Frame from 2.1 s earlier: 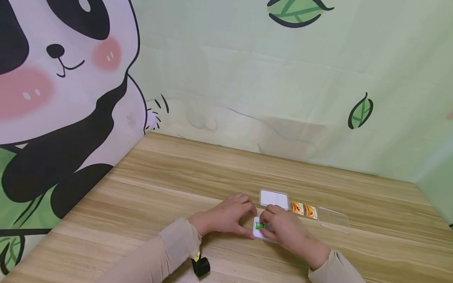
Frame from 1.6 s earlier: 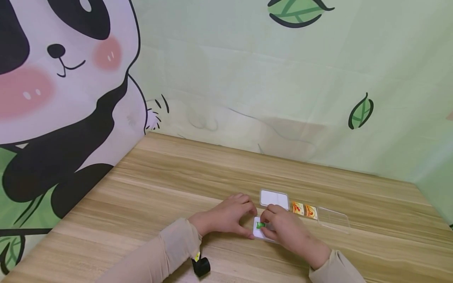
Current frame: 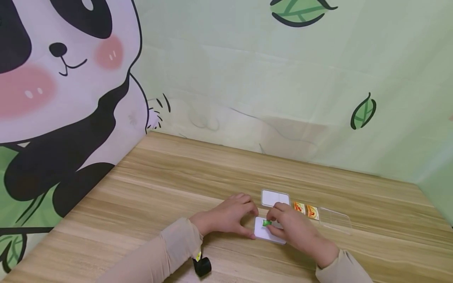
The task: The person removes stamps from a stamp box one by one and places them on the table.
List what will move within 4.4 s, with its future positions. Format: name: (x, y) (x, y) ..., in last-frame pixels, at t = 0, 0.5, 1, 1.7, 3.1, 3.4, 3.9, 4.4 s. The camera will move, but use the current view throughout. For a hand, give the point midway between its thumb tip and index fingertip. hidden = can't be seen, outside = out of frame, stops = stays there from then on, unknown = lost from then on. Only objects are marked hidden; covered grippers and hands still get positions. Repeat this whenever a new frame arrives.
green stamp: (268, 223) (269, 223) (273, 222) (278, 222) (284, 221) (286, 221) (289, 219) (294, 221)
right hand: (262, 218) (264, 218) (267, 217) (272, 216) (277, 216) (279, 215) (283, 215) (286, 216)

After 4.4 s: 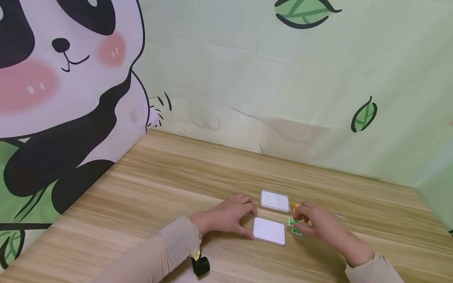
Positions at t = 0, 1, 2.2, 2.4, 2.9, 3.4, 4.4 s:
green stamp: (294, 222) (300, 225) (303, 227) (305, 227) (307, 227) (310, 228) (310, 232)
right hand: (286, 217) (292, 220) (296, 222) (297, 221) (299, 221) (301, 222) (302, 225)

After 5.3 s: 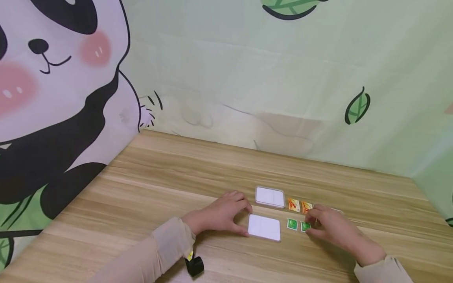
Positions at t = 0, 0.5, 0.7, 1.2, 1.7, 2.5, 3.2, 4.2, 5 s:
right hand: (297, 222) (298, 220) (300, 217) (303, 213) (310, 209) (311, 209) (313, 209) (317, 210) (318, 212)

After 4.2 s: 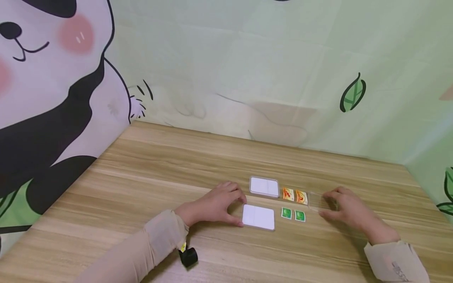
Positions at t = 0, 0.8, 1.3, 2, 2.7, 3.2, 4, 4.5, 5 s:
clear plastic box lid: (323, 203) (324, 203) (323, 202) (319, 203) (312, 203) (308, 204) (300, 207) (297, 209) (295, 209)
right hand: (311, 200) (312, 201) (313, 200) (308, 200) (303, 199) (297, 200) (291, 204) (288, 205) (285, 205)

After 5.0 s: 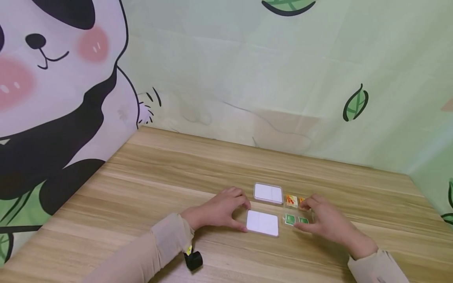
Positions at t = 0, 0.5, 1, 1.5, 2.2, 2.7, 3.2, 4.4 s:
clear plastic box lid: (299, 215) (296, 216) (294, 215) (293, 216) (290, 217) (286, 218) (283, 219) (272, 220)
right hand: (289, 211) (287, 212) (285, 213) (284, 213) (282, 213) (278, 213) (276, 214) (266, 214)

